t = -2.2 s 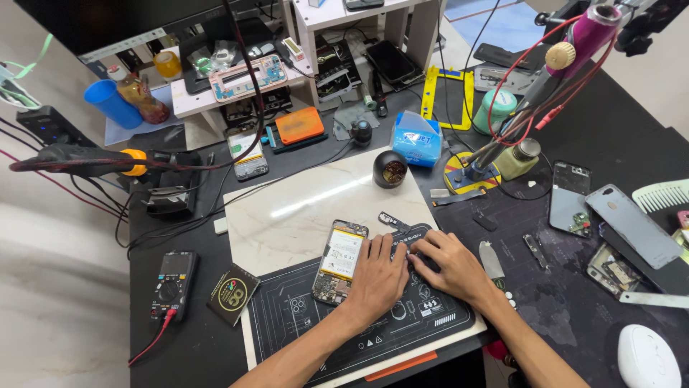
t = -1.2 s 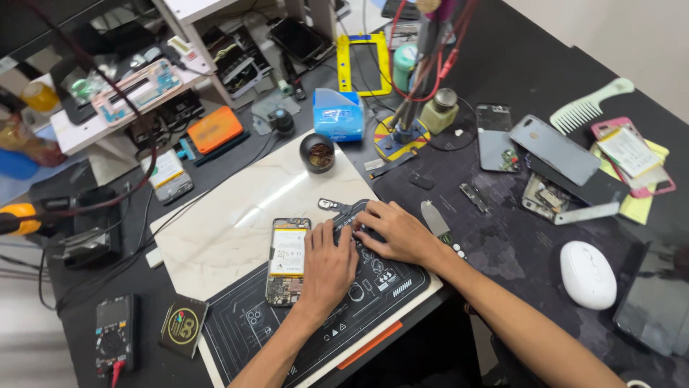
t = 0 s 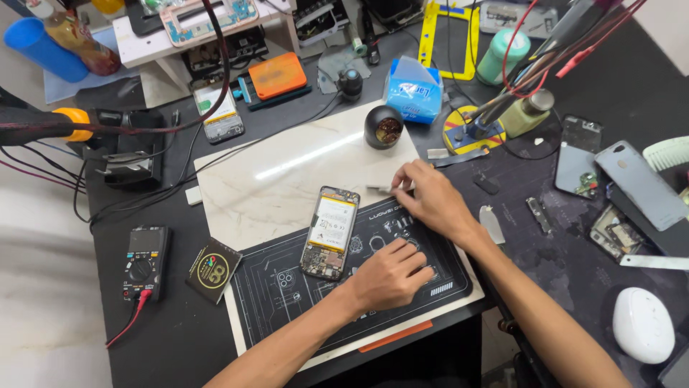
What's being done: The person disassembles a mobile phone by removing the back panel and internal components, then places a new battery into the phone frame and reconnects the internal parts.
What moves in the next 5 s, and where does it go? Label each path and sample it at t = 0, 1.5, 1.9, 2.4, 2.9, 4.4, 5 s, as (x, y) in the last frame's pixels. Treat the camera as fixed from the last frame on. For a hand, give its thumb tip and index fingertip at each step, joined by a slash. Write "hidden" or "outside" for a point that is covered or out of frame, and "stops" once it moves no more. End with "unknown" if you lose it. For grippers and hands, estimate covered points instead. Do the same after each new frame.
opened phone with white battery: (331, 232) (423, 244) (415, 227) (417, 232) (411, 256) (495, 254) (495, 254)
light grey-blue phone back cover: (641, 183) (641, 183) (641, 183) (641, 183) (646, 186) (585, 273) (577, 278)
dark blue phone back cover: (657, 228) (657, 228) (657, 228) (657, 228) (657, 228) outside (687, 204)
left hand: (420, 277)/(420, 275) (404, 258)/(454, 232) (414, 232)/(416, 216) (409, 237)/(414, 225) (397, 259)/(399, 247) (482, 277)/(467, 253) (573, 309)/(601, 283)
right hand: (391, 192)/(397, 181) (437, 246)/(418, 226) (427, 237)/(419, 227) (496, 194)/(496, 179) (656, 222)/(670, 196) (688, 248)/outside (677, 239)/outside

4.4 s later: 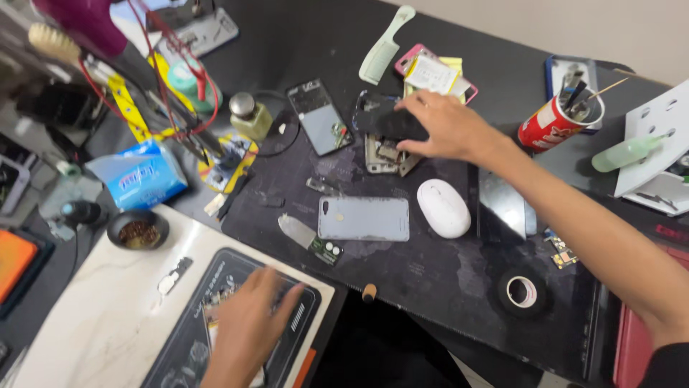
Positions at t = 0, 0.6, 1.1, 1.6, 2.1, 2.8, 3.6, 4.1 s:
light grey-blue phone back cover: (364, 219) (367, 223) (300, 219) (264, 207) (259, 215) stops
dark blue phone back cover: (393, 119) (384, 113) (341, 115) (326, 183) (365, 168) (385, 157) (390, 154) (365, 202)
black motherboard cover plate: hidden hidden hidden hidden (342, 174) (362, 171) (339, 214) (349, 227)
left hand: (300, 292)/(277, 282) (382, 247)/(378, 216) (319, 241)/(306, 216) (290, 212)/(272, 191) (355, 183)/(347, 165) (356, 177)/(338, 171) (331, 198)/(337, 187) (333, 176)/(354, 190)
right hand: (401, 148)/(400, 108) (396, 143)/(393, 104) (357, 154)/(351, 105) (334, 214)/(337, 168) (372, 177)/(363, 150) (404, 153)/(382, 141) (411, 149)/(377, 149) (367, 215)/(362, 182)

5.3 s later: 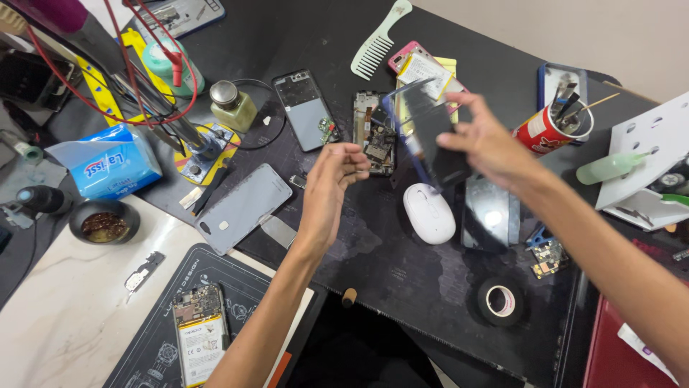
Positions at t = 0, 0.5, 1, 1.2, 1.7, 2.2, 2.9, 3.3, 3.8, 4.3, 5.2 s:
opened phone with white battery: (201, 337) (201, 337) (201, 337) (201, 337) (201, 337) (201, 337) (188, 326) (207, 309) (282, 162) (285, 147) (272, 132)
light grey-blue phone back cover: (244, 209) (244, 209) (244, 209) (244, 209) (250, 206) (220, 231) (286, 134) (306, 117) stops
phone frame with orange flex cable: (375, 131) (375, 131) (363, 133) (359, 134) (352, 137) stops
left hand: (336, 152)/(359, 151) (386, 166)/(358, 138) (381, 174)/(358, 140) (381, 174)/(352, 138) (269, 224)/(248, 174) (251, 243)/(245, 184) (230, 319)/(179, 284) (240, 299)/(197, 257) (287, 156)/(277, 141) (289, 147)/(290, 140) (278, 139)/(274, 127)
right hand: (442, 139)/(449, 99) (443, 129)/(455, 98) (424, 137)/(447, 91) (407, 148)/(414, 108) (315, 214)/(302, 189) (269, 247)/(257, 191) (300, 166)/(319, 106) (256, 245)/(255, 201) (297, 156)/(301, 125) (327, 121)/(328, 114) (323, 138)/(312, 117)

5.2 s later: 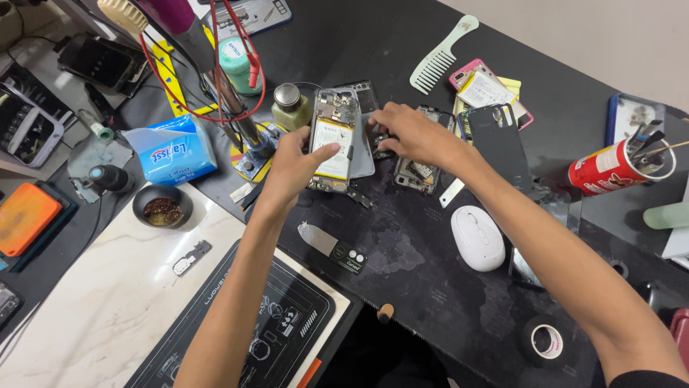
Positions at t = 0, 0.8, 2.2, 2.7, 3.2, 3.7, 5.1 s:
opened phone with white battery: (333, 140) (346, 132) (352, 131) stops
dark blue phone back cover: (495, 145) (495, 145) (489, 143) (484, 142) (475, 142) (481, 150) (481, 150)
phone frame with orange flex cable: (422, 156) (422, 156) (436, 142) (436, 144) (423, 170) (374, 214) (285, 247)
phone motherboard: (422, 169) (422, 169) (432, 158) (433, 159) (423, 178) (378, 221) (323, 243)
small green circuit board: (377, 131) (394, 116) (383, 141) stops
left hand: (337, 148)/(333, 135) (351, 136)/(348, 127) (442, 184)/(418, 154) (437, 183)/(418, 154) (426, 209)/(403, 177) (397, 252)/(355, 220) (293, 247)/(295, 236)
right hand: (380, 150)/(371, 127) (399, 121)/(403, 110) (468, 183)/(508, 127) (471, 180)/(503, 127) (458, 154)/(479, 121) (396, 204)/(399, 183) (321, 237)/(325, 222)

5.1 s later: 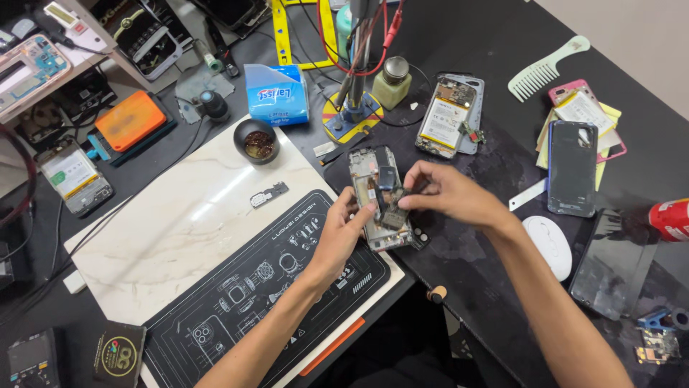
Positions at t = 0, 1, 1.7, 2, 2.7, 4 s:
phone frame with orange flex cable: (379, 197) (384, 169) (349, 193) (348, 207) (355, 215) (345, 222)
phone motherboard: (394, 212) (421, 192) (430, 178) (416, 190) (424, 185) (366, 196)
left hand: (374, 204)/(375, 197) (383, 184)/(372, 181) (340, 191)/(346, 185) (335, 212)/(340, 185) (346, 215)/(347, 209) (330, 222)/(342, 193)
right hand: (403, 203)/(408, 192) (423, 182)/(427, 176) (433, 172)/(436, 165) (411, 199)/(416, 183) (406, 183)/(421, 178) (375, 213)/(354, 188)

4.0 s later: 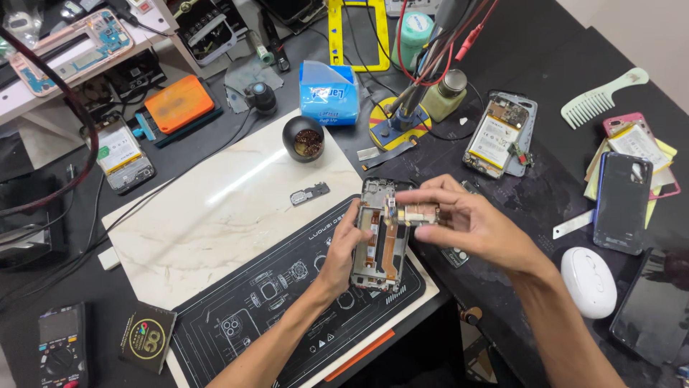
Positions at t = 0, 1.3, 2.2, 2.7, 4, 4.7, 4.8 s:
phone frame with orange flex cable: (382, 234) (390, 245) (392, 256) (390, 259) (381, 252) (377, 257) (378, 257)
phone motherboard: (412, 212) (400, 205) (395, 218) (392, 221) (377, 219) stops
left hand: (368, 232)/(382, 204) (376, 232)/(391, 215) (373, 223)/(394, 221) (372, 224)/(384, 232) (384, 233)/(387, 231) (381, 236)/(384, 233) (373, 226)/(385, 230)
right hand: (420, 230)/(400, 202) (426, 205)/(421, 194) (419, 213)/(415, 205) (413, 216)/(410, 208) (395, 222)/(397, 226) stops

